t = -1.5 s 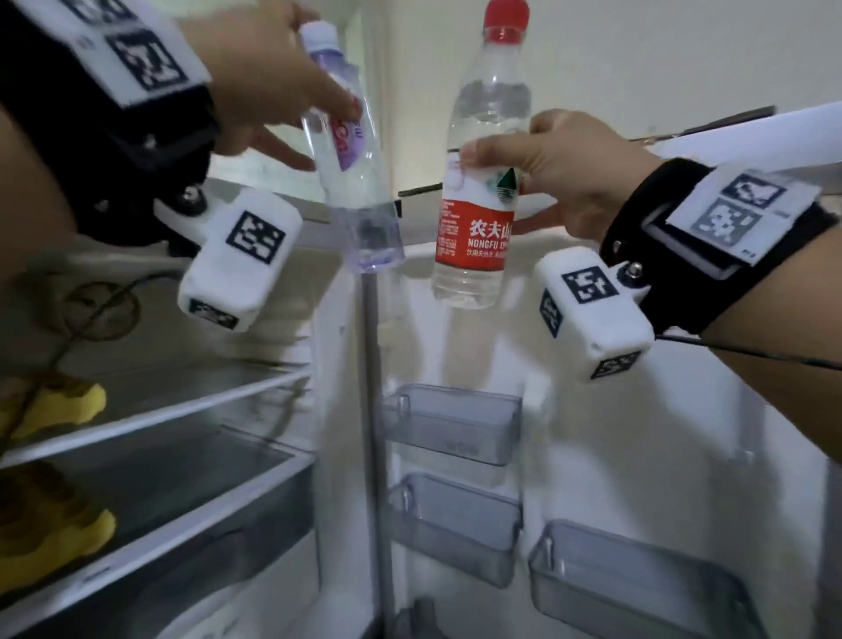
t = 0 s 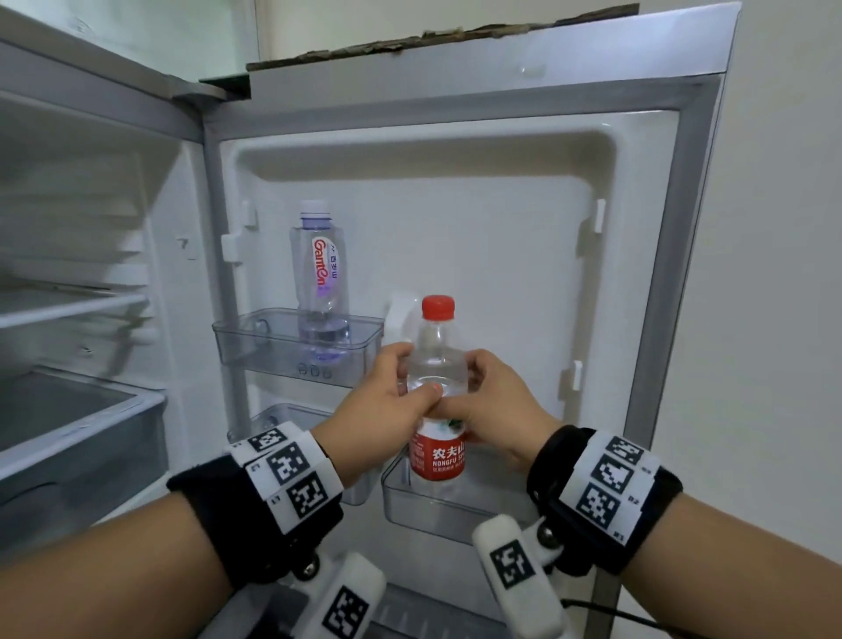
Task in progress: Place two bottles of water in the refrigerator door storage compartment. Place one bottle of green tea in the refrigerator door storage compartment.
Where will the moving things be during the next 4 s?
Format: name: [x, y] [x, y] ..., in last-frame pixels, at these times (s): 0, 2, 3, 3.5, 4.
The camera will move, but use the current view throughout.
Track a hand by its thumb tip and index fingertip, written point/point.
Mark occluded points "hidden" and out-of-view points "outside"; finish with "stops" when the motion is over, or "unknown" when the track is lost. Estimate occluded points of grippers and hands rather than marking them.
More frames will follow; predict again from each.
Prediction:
red-capped water bottle with red label: [438, 393] hidden [423, 422] stops
green-labelled tea bottle: hidden hidden outside [378, 176] [513, 379]

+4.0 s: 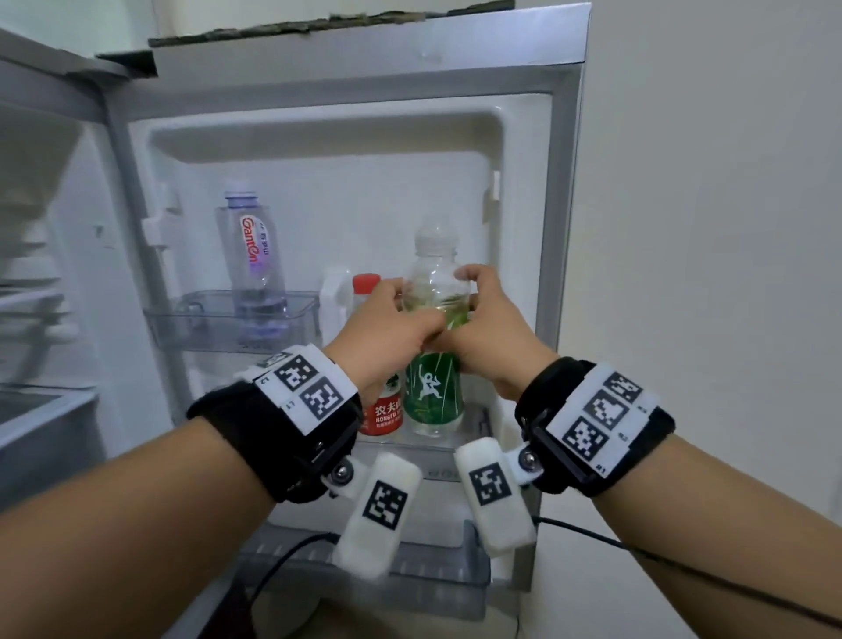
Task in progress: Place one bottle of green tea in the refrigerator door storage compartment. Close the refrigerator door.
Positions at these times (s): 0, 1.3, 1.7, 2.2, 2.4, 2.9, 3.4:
green-labelled tea bottle: [434, 329] [419, 392] [419, 392] [419, 392] [419, 392] hidden hidden
refrigerator door: [362, 316] [362, 316] [298, 393] [175, 484] [109, 505] outside outside
left hand: [440, 321]/[425, 282] [411, 468]/[407, 479] [257, 548]/[261, 566] unknown
right hand: [421, 348]/[450, 274] [467, 360]/[488, 323] [449, 405]/[452, 359] unknown

